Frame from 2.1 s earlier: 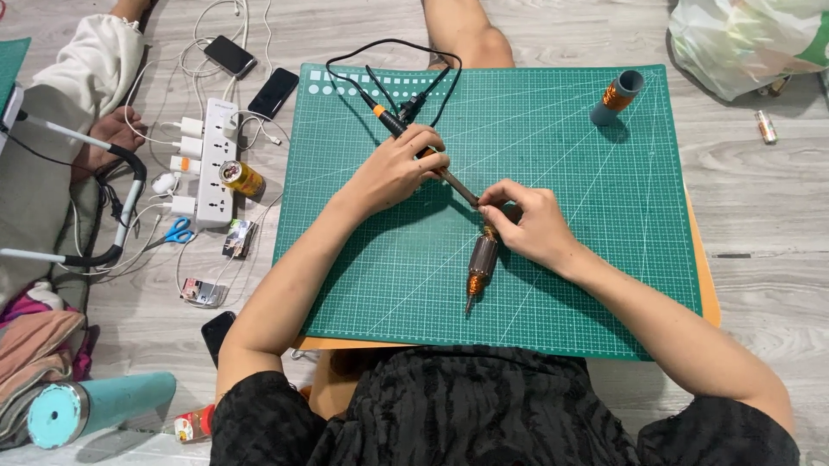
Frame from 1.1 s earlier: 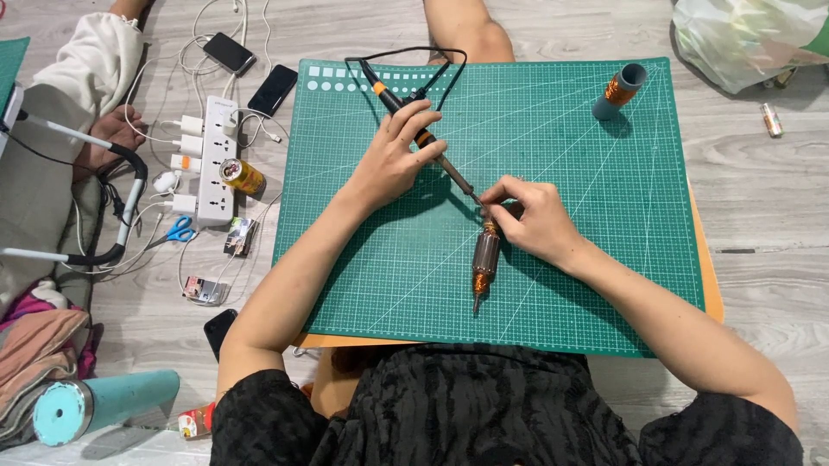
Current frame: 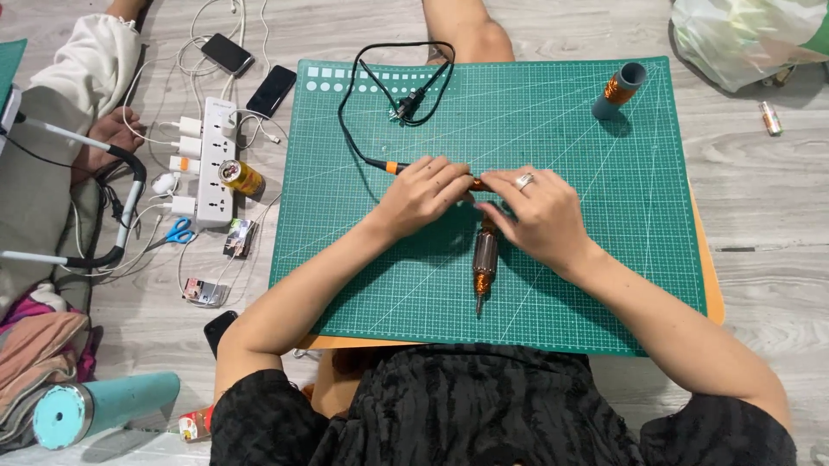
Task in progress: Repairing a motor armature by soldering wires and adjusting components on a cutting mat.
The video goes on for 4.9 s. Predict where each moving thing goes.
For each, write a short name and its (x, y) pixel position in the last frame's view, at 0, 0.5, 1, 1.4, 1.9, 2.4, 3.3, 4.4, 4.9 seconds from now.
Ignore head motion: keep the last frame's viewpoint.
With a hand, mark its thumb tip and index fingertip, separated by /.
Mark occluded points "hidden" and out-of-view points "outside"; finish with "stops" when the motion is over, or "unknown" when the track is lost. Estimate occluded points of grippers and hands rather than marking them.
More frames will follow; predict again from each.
left hand: (476, 185)/(473, 176) (482, 188)/(478, 182) (469, 181)/(464, 184) (469, 180)/(465, 183) (461, 174)/(460, 177) (470, 178)/(466, 183) (465, 189)/(459, 198) (465, 182)/(456, 189) (471, 187)/(461, 194)
right hand: (483, 200)/(488, 181) (489, 194)/(492, 185) (492, 191)/(491, 185) (495, 191)/(496, 184) (498, 187)/(498, 172) (500, 194)/(501, 179) (500, 201)/(496, 193) (491, 201)/(493, 176) (487, 200)/(491, 178)

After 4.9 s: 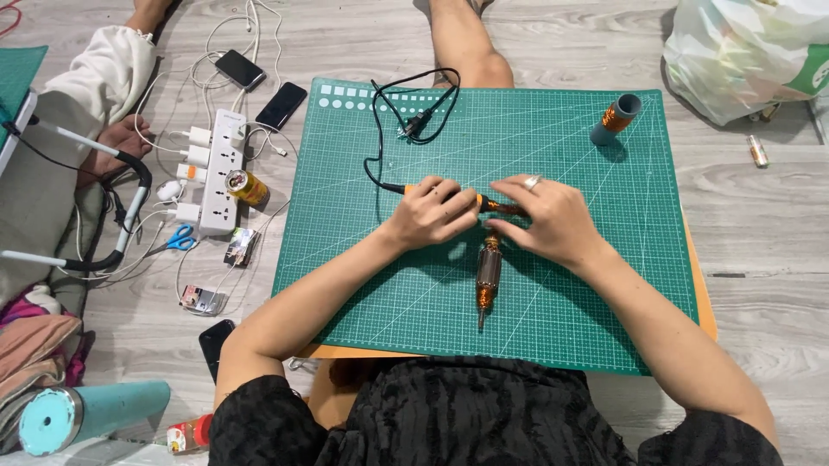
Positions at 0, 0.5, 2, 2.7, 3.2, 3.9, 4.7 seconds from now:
black and orange soldering iron: (473, 201) (477, 204) (483, 208) (483, 210) (479, 205) (467, 185) (447, 166)
left hand: (480, 200)/(470, 207) (482, 203)/(474, 209) (482, 203)/(477, 208) (481, 203)/(477, 207) (481, 199)/(474, 203) (460, 175)/(455, 183) (439, 150)/(437, 160)
right hand: (493, 214)/(497, 193) (499, 213)/(502, 203) (506, 214)/(512, 205) (507, 217)/(518, 207) (506, 212)/(513, 201) (519, 198)/(521, 190) (515, 202)/(516, 195)

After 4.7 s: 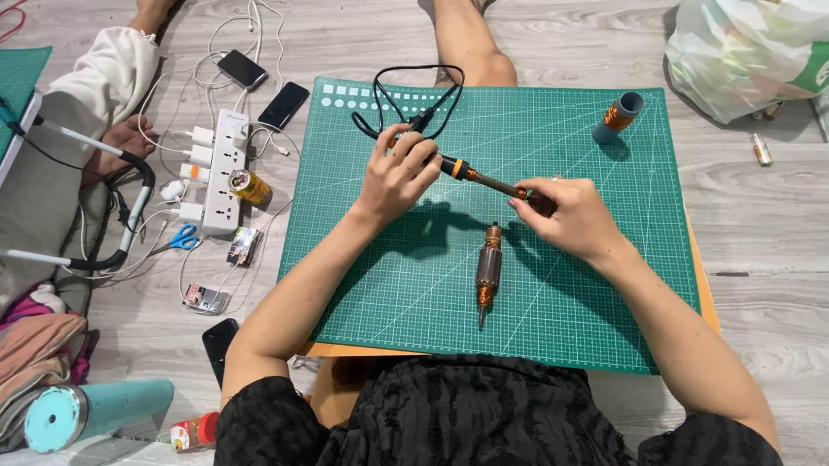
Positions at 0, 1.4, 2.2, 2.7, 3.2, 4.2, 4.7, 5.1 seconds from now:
black and orange soldering iron: (448, 164) (446, 175) (427, 160) (439, 167) stops
left hand: (441, 149)/(438, 158) (466, 188)/(446, 163) (447, 173)/(429, 152) (453, 177)/(436, 156) (452, 177)/(438, 156) (455, 180)/(440, 159) (460, 182)/(443, 160) (453, 179)/(438, 157)
right hand: (516, 200)/(517, 194) (508, 204)/(514, 192) (523, 196)/(528, 174) (521, 198)/(522, 178) (513, 206)/(516, 171) (506, 209)/(511, 188) (515, 203)/(522, 189) (523, 194)/(526, 185)

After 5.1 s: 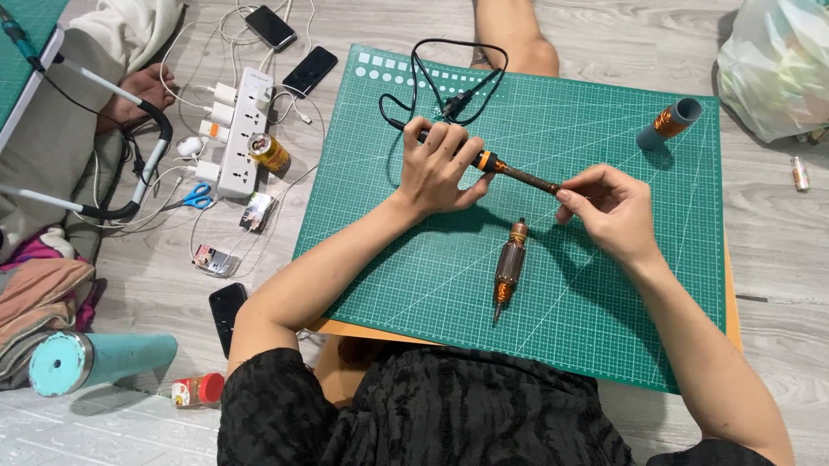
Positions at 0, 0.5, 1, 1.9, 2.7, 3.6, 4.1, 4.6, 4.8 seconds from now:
black and orange soldering iron: (475, 157) (484, 165) (484, 165) (471, 152) (481, 159) (486, 167) stops
thin tangled copper wire: (570, 197) (573, 202) (576, 206) (595, 190) (581, 197) (573, 203) (569, 211) (579, 210) (574, 216)
left hand: (491, 171)/(477, 146) (498, 177)/(484, 153) (499, 178)/(484, 152) (493, 167)/(469, 145) (499, 173)/(480, 147) (499, 179)/(487, 154) stops
right hand: (561, 195)/(565, 185) (547, 204)/(557, 196) (553, 211)/(554, 192) (570, 183)/(572, 169) (556, 193)/(559, 179) (559, 203)/(560, 197) (557, 211)/(550, 203) (564, 208)/(559, 204) (565, 210)/(559, 208)

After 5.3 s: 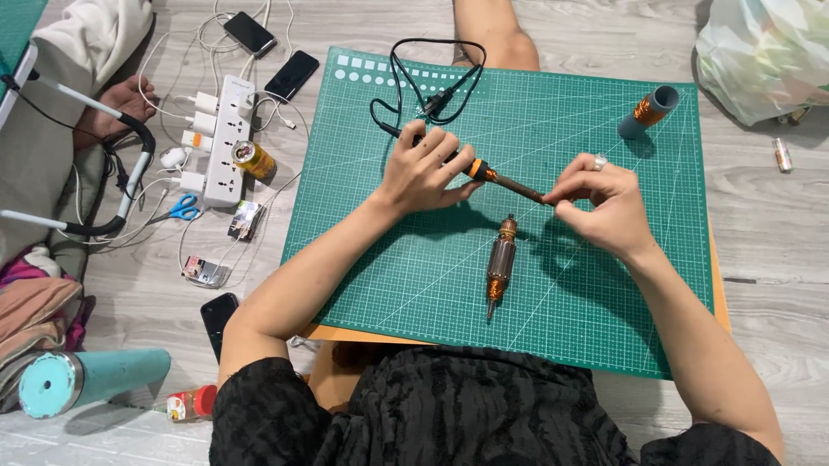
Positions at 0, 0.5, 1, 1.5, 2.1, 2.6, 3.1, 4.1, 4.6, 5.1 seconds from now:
black and orange soldering iron: (465, 163) (468, 168) (467, 166) (463, 158) (462, 158) (460, 156) (452, 149) (447, 145) (427, 131) (427, 125)
thin tangled copper wire: (549, 202) (550, 204) (552, 205) (557, 198) (560, 192) (558, 189) (552, 183) (559, 171) (545, 150) (539, 135)
left hand: (483, 177)/(468, 151) (483, 180)/(471, 153) (482, 176)/(470, 152) (479, 170)/(464, 145) (480, 167)/(462, 143) (479, 167)/(462, 143) (472, 162)/(454, 139) (450, 151)/(478, 126) (433, 135)/(462, 111) (432, 128)/(453, 108)
right hand: (558, 202)/(549, 199) (541, 208)/(537, 194) (536, 206)/(537, 198) (546, 196)/(539, 191) (544, 190)/(541, 180) (541, 194)/(542, 180) (552, 188)/(552, 177) (554, 176)/(555, 157) (561, 178)/(571, 150) (559, 181)/(567, 152)

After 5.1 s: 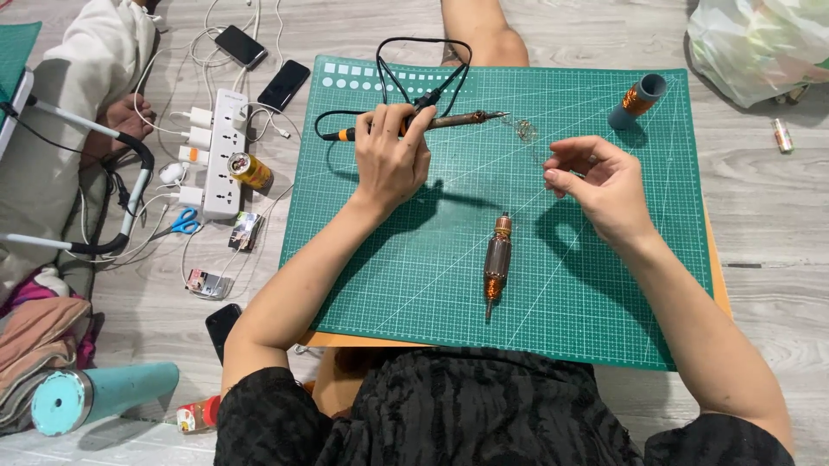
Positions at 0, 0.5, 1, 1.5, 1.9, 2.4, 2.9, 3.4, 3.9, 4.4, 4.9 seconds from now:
black and orange soldering iron: (411, 126) (438, 150) (447, 155) (447, 156) (448, 157) (452, 163) stops
thin tangled copper wire: (523, 129) (548, 185) (552, 197) (548, 191) (556, 198) (549, 200) (555, 202) (553, 199) (549, 197) (547, 207) (535, 197)
left hand: (416, 129)/(436, 107) (443, 147)/(468, 141) (445, 153)/(480, 153) (454, 152)/(480, 154) (454, 153)/(484, 152) (463, 161)/(489, 160) (464, 161)/(491, 158) (465, 168)/(490, 158) (462, 165)/(489, 154) (456, 169)/(485, 157) (458, 169)/(479, 160)
right hand: (548, 174)/(554, 145) (521, 191)/(528, 153) (521, 194)/(517, 178) (525, 187)/(529, 188) (522, 191)/(531, 187) (520, 193)/(530, 185) (524, 191)/(526, 185) (527, 188)/(526, 186) (539, 190)/(530, 188) (521, 199)/(521, 192) (517, 194)/(521, 185)

